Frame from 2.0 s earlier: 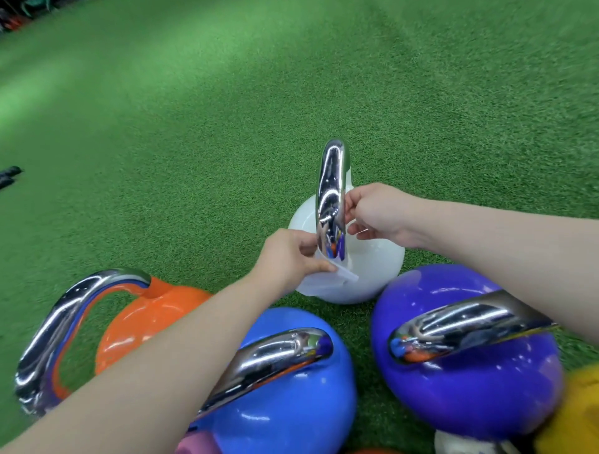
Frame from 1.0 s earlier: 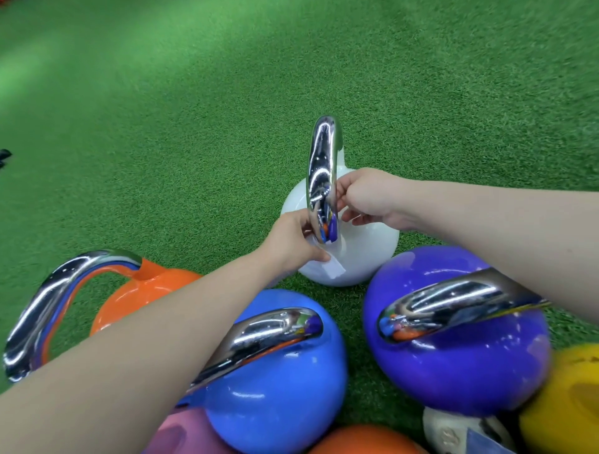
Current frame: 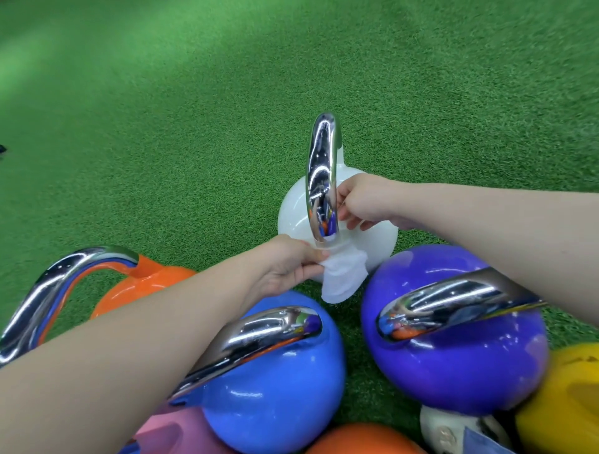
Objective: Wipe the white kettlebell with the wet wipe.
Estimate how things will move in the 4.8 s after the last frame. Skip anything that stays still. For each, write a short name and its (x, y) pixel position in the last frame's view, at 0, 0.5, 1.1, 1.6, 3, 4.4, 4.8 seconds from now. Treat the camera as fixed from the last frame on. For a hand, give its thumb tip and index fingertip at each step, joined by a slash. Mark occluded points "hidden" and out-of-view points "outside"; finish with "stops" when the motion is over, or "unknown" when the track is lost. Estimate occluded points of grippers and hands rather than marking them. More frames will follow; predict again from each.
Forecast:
white wet wipe: (343, 270) (311, 253) (305, 177) hidden (282, 170) (270, 179) (293, 176)
white kettlebell with chrome handle: (337, 222) (337, 222) (342, 215) (337, 220) (322, 235) stops
left hand: (329, 258)/(332, 250) (301, 226)/(292, 210) (313, 172)/(320, 163) (319, 186)/(299, 173) (254, 187)/(257, 186) (251, 176)/(244, 177) (260, 165)/(251, 163)
right hand: (343, 205)/(333, 215) (364, 172)/(340, 167) (334, 146)/(302, 126) (322, 155)/(305, 131) (295, 139)/(283, 133) (270, 156)/(273, 147) (276, 141)/(295, 151)

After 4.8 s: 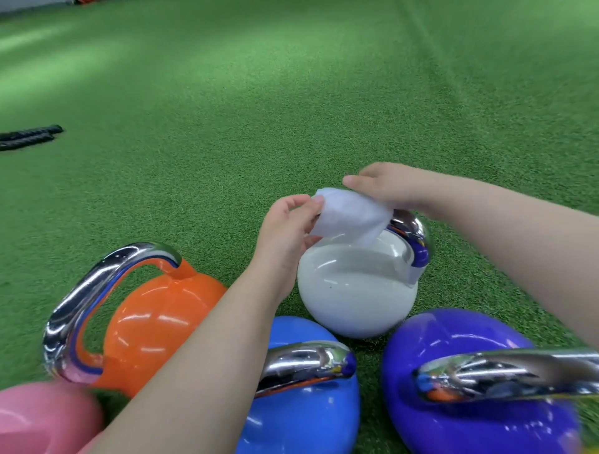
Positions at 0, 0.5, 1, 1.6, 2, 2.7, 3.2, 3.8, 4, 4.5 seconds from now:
white wet wipe: (349, 216) (368, 189) (354, 220) (316, 234) (365, 215) (341, 211) (416, 241) (419, 268) (417, 266) (425, 280)
left hand: (325, 202)/(318, 198) (350, 217)/(343, 203) (323, 223)/(324, 236) (342, 282)/(336, 258) (344, 279)/(335, 255) (346, 285)/(335, 253) (346, 284)/(336, 254) (350, 289)/(337, 254) (353, 278)/(355, 249) (379, 298)/(397, 260)
right hand: (340, 182)/(350, 194) (352, 145)/(364, 149) (363, 178)/(365, 164) (303, 228)/(319, 220) (338, 204)/(356, 233) (321, 216)/(351, 210) (395, 252)/(385, 236) (401, 286)/(392, 269) (397, 287)/(399, 267) (433, 305)/(415, 268)

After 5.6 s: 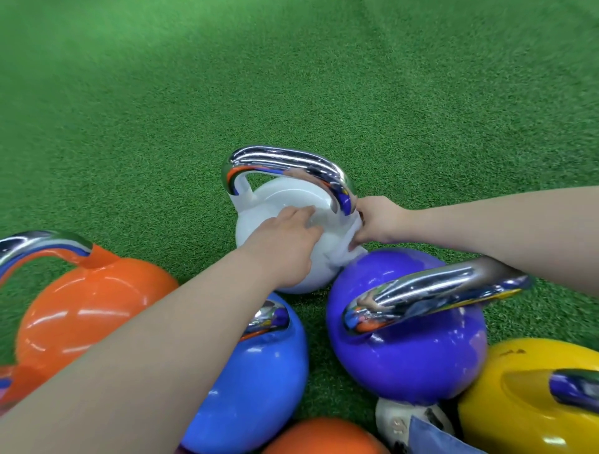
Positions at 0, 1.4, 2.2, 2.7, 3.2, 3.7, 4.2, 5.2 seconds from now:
white wet wipe: (346, 240) (341, 231) (351, 225) (340, 199) (342, 203) (342, 217) (319, 169) (344, 196)
left hand: (309, 248)/(324, 217) (331, 251)/(325, 210) (357, 243)/(339, 221) (334, 230)/(322, 185) (348, 228)/(351, 187) (353, 244)/(345, 208) (300, 165)/(314, 170) (360, 194)/(344, 193)
right hand: (345, 247)/(344, 225) (346, 237)/(343, 220) (352, 211)/(353, 212) (353, 187)/(349, 183) (353, 205)/(346, 197) (343, 238)/(339, 216) (309, 185)/(319, 179) (355, 224)/(352, 214)

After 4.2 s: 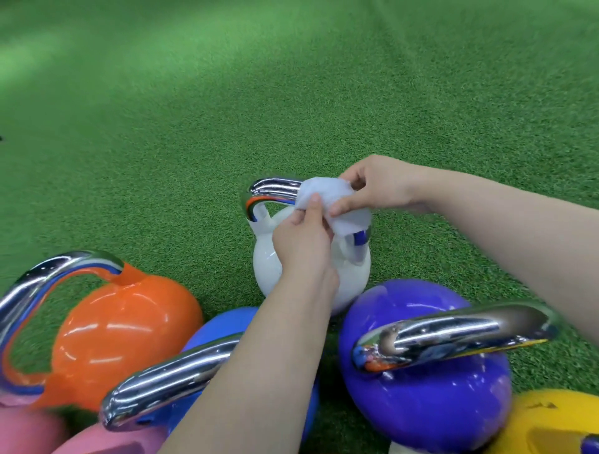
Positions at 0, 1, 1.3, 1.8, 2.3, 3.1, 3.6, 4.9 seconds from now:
white wet wipe: (333, 201) (359, 226) (352, 208) (337, 202) (343, 208) (345, 215) (356, 221) (357, 216)
left hand: (315, 197)/(328, 203) (374, 226)/(358, 223) (361, 204)/(361, 227) (305, 182)/(319, 194) (354, 210)/(345, 220) (355, 244)/(364, 227) (358, 227)/(362, 238) (323, 204)/(329, 208)
right hand: (323, 217)/(334, 210) (370, 254)/(366, 244) (358, 211)/(354, 220) (329, 229)/(319, 206) (333, 222)/(319, 187) (343, 241)/(355, 212) (354, 257)/(361, 239) (376, 251)/(359, 236)

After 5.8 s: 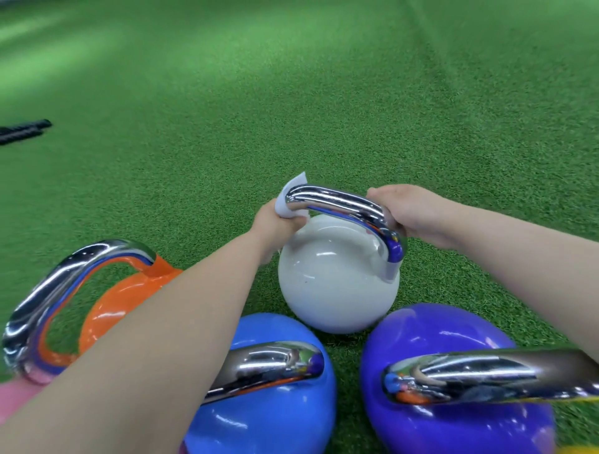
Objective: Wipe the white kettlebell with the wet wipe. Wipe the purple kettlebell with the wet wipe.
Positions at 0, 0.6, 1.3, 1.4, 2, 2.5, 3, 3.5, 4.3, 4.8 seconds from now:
white wet wipe: (288, 198) (317, 199) (461, 400) (464, 400) (476, 399) (417, 361) (494, 373) (405, 386) (393, 390) (400, 390)
left hand: (307, 218)/(308, 205) (326, 209)/(315, 207) (459, 406)/(463, 320) unknown
right hand: (365, 189)/(366, 217) (378, 164)/(362, 211) outside (591, 399)/(584, 452) (517, 387)/(542, 398) (535, 337)/(503, 311) (536, 366)/(495, 340) outside/(404, 422) outside/(410, 403) outside/(403, 389)

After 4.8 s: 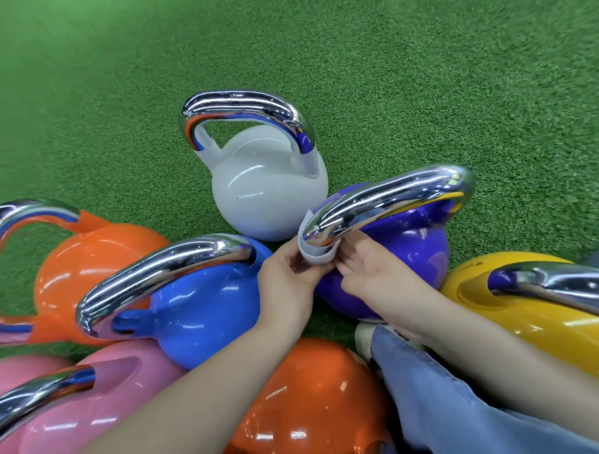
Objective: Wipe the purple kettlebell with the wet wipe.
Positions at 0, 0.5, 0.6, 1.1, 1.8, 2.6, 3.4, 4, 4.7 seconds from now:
white wet wipe: (316, 249) (380, 199) (369, 202) (322, 229) (342, 214) (367, 170) (387, 185) (401, 196) (408, 198)
left hand: (333, 263)/(330, 234) (378, 216)/(367, 178) (368, 222)/(356, 187) (341, 236)/(334, 227) (368, 223)/(362, 209) (366, 213)/(361, 198) (341, 304)/(321, 285) (365, 295)/(360, 248) (373, 288)/(369, 233)
right hand: (342, 292)/(311, 242) (373, 283)/(339, 213) (374, 284)/(338, 214) (386, 253)/(360, 237) (377, 287)/(367, 237) (353, 218)/(321, 186) (292, 259)/(288, 249) (391, 196)/(404, 189) (401, 179)/(415, 196)

